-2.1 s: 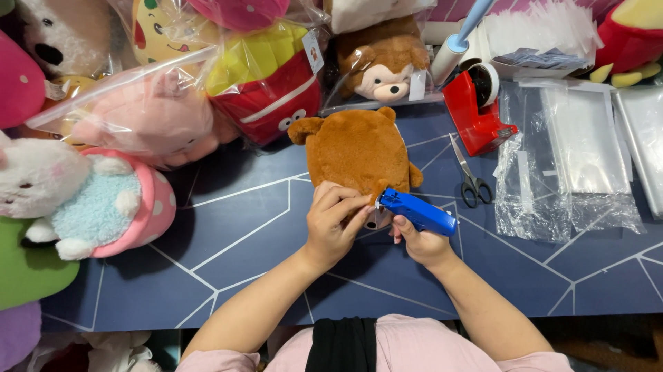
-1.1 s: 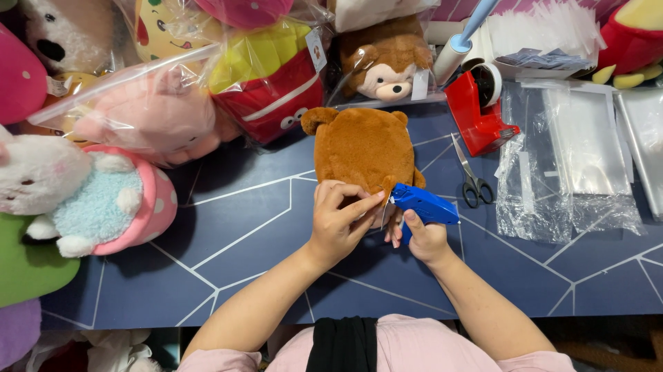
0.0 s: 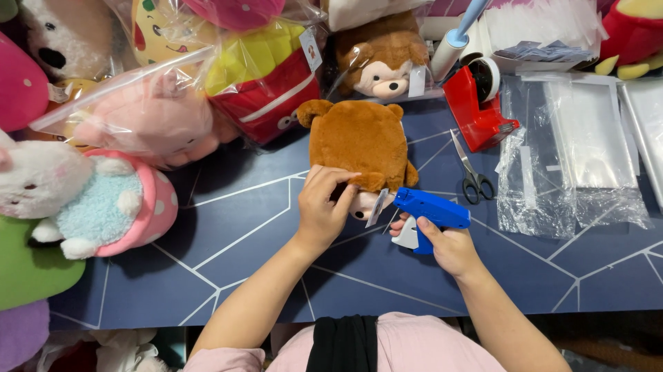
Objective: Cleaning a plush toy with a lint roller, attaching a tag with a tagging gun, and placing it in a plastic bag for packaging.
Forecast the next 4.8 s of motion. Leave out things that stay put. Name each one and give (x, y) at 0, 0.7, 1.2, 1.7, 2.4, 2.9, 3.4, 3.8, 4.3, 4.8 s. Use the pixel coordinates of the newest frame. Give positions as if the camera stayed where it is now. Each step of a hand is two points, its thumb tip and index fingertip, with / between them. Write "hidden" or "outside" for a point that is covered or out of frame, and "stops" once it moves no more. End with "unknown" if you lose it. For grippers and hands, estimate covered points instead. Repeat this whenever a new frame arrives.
brown plush toy: (358, 153) (366, 150) (371, 149) (389, 154) (361, 162) (365, 146) (365, 156) (358, 158) (353, 157) (368, 151)
blue tagging gun: (431, 212) (468, 208) (449, 165) (447, 146) (439, 153) stops
small paper hang tag: (377, 208) (389, 196) (393, 194) (399, 190) (408, 185) (413, 174) (414, 179) (411, 173) (400, 178) hidden
left hand: (356, 179)/(357, 176) (361, 189)/(367, 176) (351, 192)/(358, 169) (350, 187)/(355, 179) (314, 158)/(309, 158) (322, 170)/(314, 130) (336, 202)/(315, 137) (301, 189)/(312, 141) (306, 169)/(309, 133) (315, 169)/(326, 153)
right hand: (416, 217)/(397, 219) (457, 206)/(441, 208) (451, 185)/(468, 152) (449, 171)/(469, 130) (401, 201)/(397, 157) (389, 194)/(395, 165) (396, 192)/(398, 165) (400, 192)/(398, 168) (391, 191)/(388, 175) (506, 169)/(507, 158)

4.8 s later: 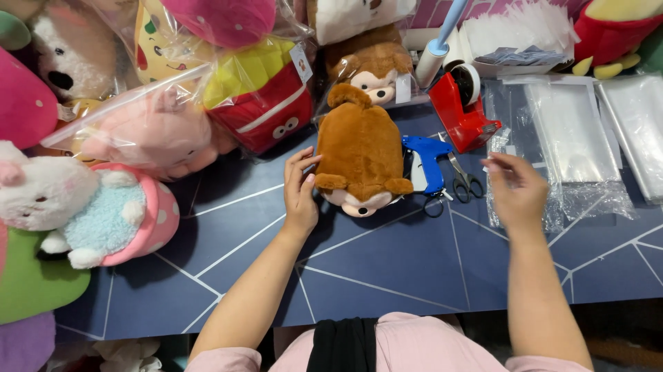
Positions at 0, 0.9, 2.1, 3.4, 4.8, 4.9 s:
left hand: (309, 174)/(320, 158) (302, 169)/(310, 161) stops
right hand: (491, 166)/(491, 156) (603, 204)/(595, 217) (598, 206)/(586, 201) (584, 199)/(581, 190) (584, 193)/(590, 190) (580, 182)/(585, 195)

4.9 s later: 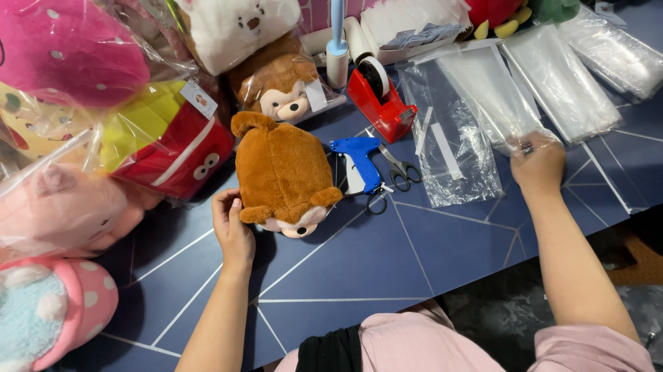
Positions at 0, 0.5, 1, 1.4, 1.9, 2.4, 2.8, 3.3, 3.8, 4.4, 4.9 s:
single clear plastic bag: hidden hidden hidden (510, 111) (507, 118) (519, 130) (504, 130) (503, 130) (508, 136) (552, 178) (626, 250)
pack of clear plastic bags: (492, 97) (497, 105) (501, 107) (499, 103) (492, 107) (493, 109) stops
left hand: (234, 202)/(237, 194) (237, 201)/(239, 194) (238, 200)/(239, 193) (240, 200)/(240, 193) (241, 202)/(239, 193) (240, 201)/(239, 194) (289, 261)/(289, 262) (479, 158)/(475, 137) (481, 109)/(468, 82) (484, 115)/(469, 90) (554, 259)/(580, 224)
right hand: (509, 141)/(516, 152) (537, 164)/(535, 157) (568, 163)/(563, 159) (575, 153)/(575, 155) (559, 156)/(553, 160) (588, 184)/(581, 176) (530, 198)/(528, 191) (531, 194)/(528, 192) (544, 199)/(544, 201) unknown

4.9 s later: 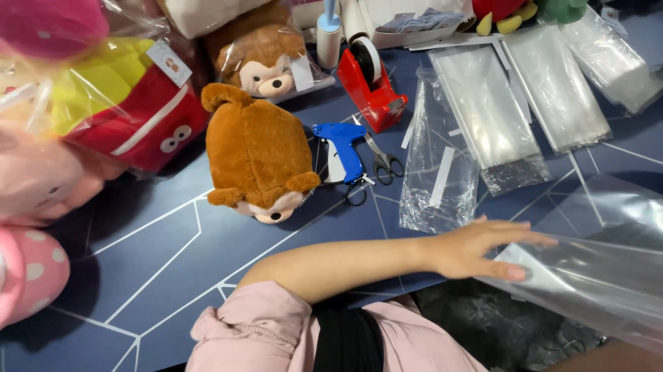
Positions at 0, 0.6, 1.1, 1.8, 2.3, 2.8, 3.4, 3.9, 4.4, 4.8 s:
single clear plastic bag: (590, 271) (313, 232) (306, 211) (352, 217) (275, 311) (273, 340) (342, 257) (330, 300) (291, 277) (243, 279)
left hand: (519, 274)/(550, 240) (264, 276)/(248, 217) (269, 313)/(262, 246) (213, 278)/(212, 283) (236, 315)/(232, 304) (231, 300)/(227, 273) (254, 235)/(255, 229) (262, 250)/(267, 190) (216, 230)/(219, 227) (188, 214)/(182, 208)

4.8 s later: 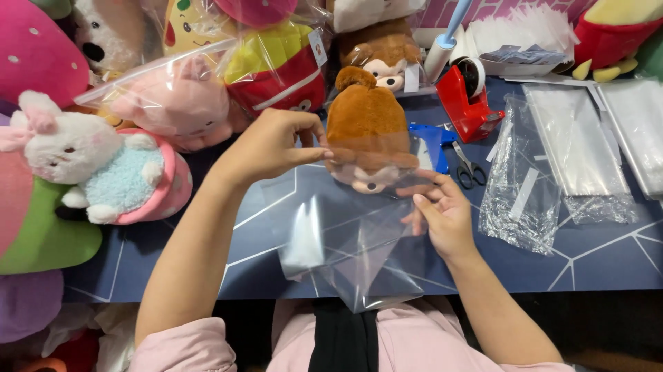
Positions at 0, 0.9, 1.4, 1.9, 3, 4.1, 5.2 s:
single clear plastic bag: (347, 227) (393, 250) (399, 244) (390, 242) (394, 238) (393, 222) (388, 224)
left hand: (329, 155)/(325, 149) (365, 203)/(367, 193) (369, 207)/(367, 208) (357, 211)/(341, 219) (337, 183)/(330, 201) (327, 152)/(328, 156) (333, 169)/(330, 141)
right hand: (420, 197)/(420, 171) (400, 203)/(400, 208) (398, 202)/(396, 202) (399, 200)/(411, 207) (443, 188)/(434, 195) (408, 155)/(406, 162) (401, 166)/(403, 160)

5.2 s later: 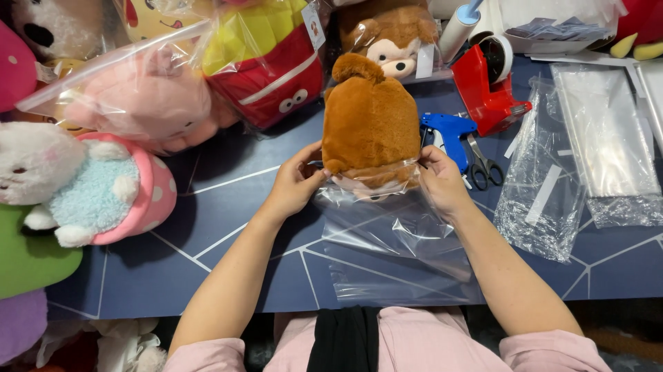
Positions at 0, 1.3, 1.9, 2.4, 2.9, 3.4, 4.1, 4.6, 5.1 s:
brown plush toy: (371, 131) (371, 132) (373, 140) (370, 143) (357, 131) (355, 126) (357, 137) (350, 137) (354, 143)
single clear plastic bag: (394, 232) (391, 227) (393, 224) (390, 218) (380, 206) (380, 205) (378, 209) stops
left hand: (332, 171)/(329, 139) (324, 155)/(325, 159) (321, 158)/(321, 160) (317, 154)/(318, 160) (295, 134)/(300, 129) (304, 125)/(302, 140) (304, 113)/(307, 133) (294, 107)/(297, 130) (309, 118)/(305, 123)
right hand: (409, 166)/(411, 160) (413, 158)/(414, 158) (415, 157)/(419, 155) (419, 153)/(422, 154) (409, 134)/(411, 133) (404, 123)/(406, 124) (401, 117)/(389, 117) (404, 117)/(401, 123) (408, 114)/(404, 125)

